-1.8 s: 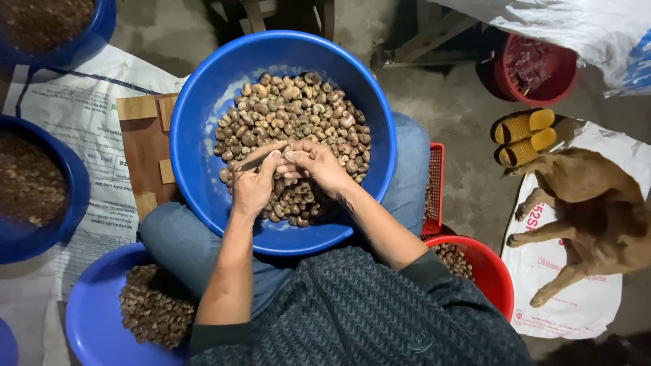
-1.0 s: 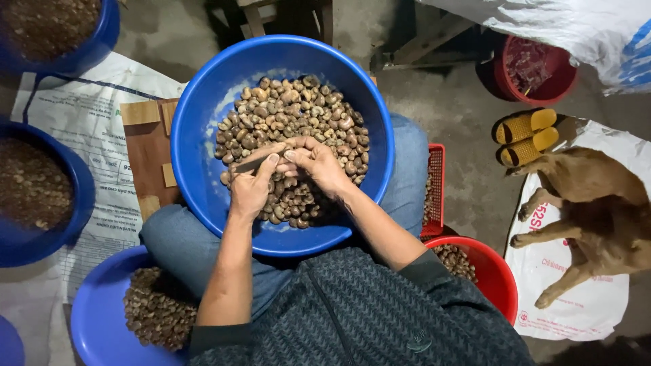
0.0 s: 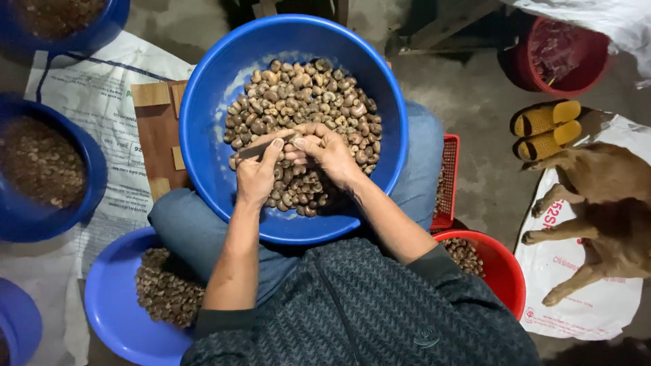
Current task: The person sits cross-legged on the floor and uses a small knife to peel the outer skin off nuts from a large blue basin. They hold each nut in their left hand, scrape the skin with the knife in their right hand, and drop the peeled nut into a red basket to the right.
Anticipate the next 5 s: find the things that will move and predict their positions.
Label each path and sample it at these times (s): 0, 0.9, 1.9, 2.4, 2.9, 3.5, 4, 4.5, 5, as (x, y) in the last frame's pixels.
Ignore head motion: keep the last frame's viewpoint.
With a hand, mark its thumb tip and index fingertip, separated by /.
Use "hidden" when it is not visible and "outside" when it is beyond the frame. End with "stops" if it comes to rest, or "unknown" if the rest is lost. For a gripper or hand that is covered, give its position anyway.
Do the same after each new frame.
right hand: (298, 140)/(297, 128) (466, 145)/(478, 143) (350, 122)/(345, 110) (303, 143)/(307, 131) (304, 146)/(301, 125) (298, 151)/(296, 129) (299, 155)/(297, 133) (308, 147)/(302, 128) (310, 144)/(301, 125)

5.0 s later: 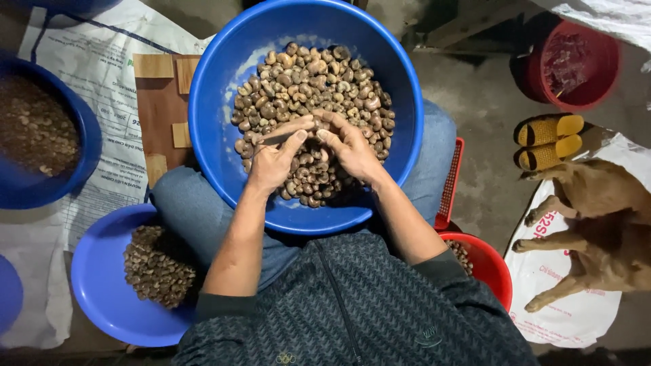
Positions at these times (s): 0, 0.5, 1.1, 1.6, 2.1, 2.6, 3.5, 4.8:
small dark knife: (282, 138) (281, 140) (281, 141) (279, 141) (282, 142) (281, 142) (271, 131) (276, 132)
left hand: (305, 132)/(312, 127) (309, 132)/(316, 124) (312, 132)/(318, 123) (308, 132)/(316, 125) (307, 134)/(313, 127) (309, 134)/(314, 129) (291, 125)/(296, 117) (293, 129)/(297, 121)
right hand: (322, 132)/(314, 111) (318, 133)/(311, 116) (320, 132)/(311, 119) (316, 134)/(311, 118) (319, 135)/(315, 118) (319, 136)/(316, 119) (455, 202)/(458, 206) (342, 108)/(350, 102)

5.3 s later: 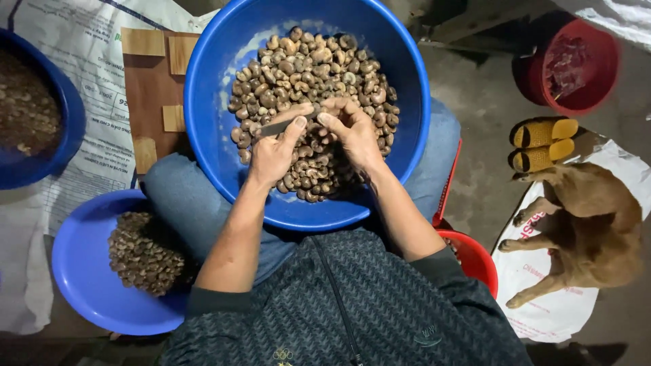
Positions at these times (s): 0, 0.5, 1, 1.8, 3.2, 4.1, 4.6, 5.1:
right hand: (325, 117)/(327, 104) (320, 120)/(323, 110) (319, 122)/(322, 113) (326, 115)/(319, 123) (455, 239)/(453, 244) (343, 110)/(339, 83) (323, 123)/(323, 114) (327, 117)/(323, 107)

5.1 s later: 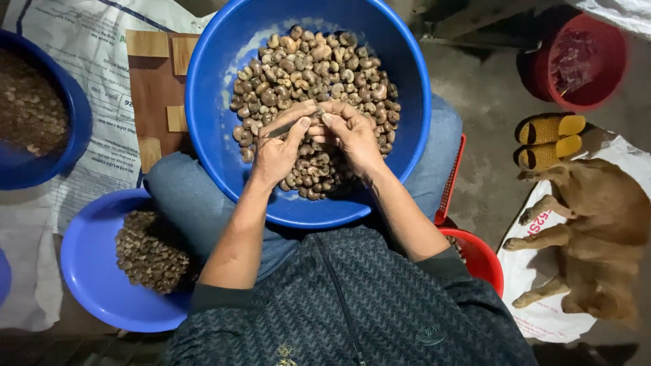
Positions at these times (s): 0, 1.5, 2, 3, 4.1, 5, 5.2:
left hand: (309, 118)/(314, 108) (309, 122)/(318, 114) (309, 122)/(318, 116) (299, 120)/(307, 113) (301, 119)/(309, 111) (297, 115)/(304, 108) (295, 118)/(303, 110)
right hand: (326, 116)/(322, 106) (324, 124)/(324, 106) (321, 127)/(325, 108) (320, 126)/(321, 108) (320, 128)/(318, 110) (459, 247)/(464, 239) (473, 182)/(481, 177)

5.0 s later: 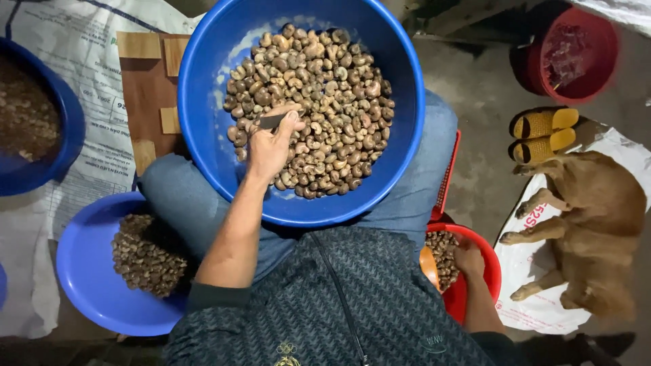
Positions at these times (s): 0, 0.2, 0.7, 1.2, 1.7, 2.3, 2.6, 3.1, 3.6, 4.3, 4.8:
brown cashew nut: hidden hidden hidden (313, 110) (312, 111) (348, 107) (476, 163) hidden hidden hidden hidden
right hand: (455, 247)/(460, 239) (468, 181)/(476, 176) (348, 100)/(348, 93) (320, 113)/(320, 99) (315, 119)/(320, 100) (348, 110)/(353, 99) (466, 159)/(475, 157) (471, 238)/(475, 250) (330, 117)/(322, 87) (323, 127)/(331, 123) (342, 102)/(337, 109)

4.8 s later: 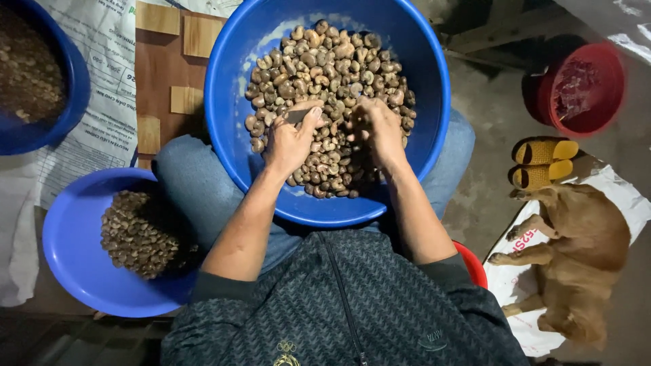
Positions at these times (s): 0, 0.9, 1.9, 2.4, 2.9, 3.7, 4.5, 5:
brown cashew nut: hidden (331, 113) (331, 110) (332, 107) (329, 111) (347, 108) hidden hidden
right hand: (365, 103)/(359, 109) (329, 121)/(332, 113) (329, 115)/(328, 101) (337, 109)/(325, 102) (338, 114)/(327, 108) (351, 119)/(348, 100) (454, 244)/(464, 258) (344, 136)/(355, 124)

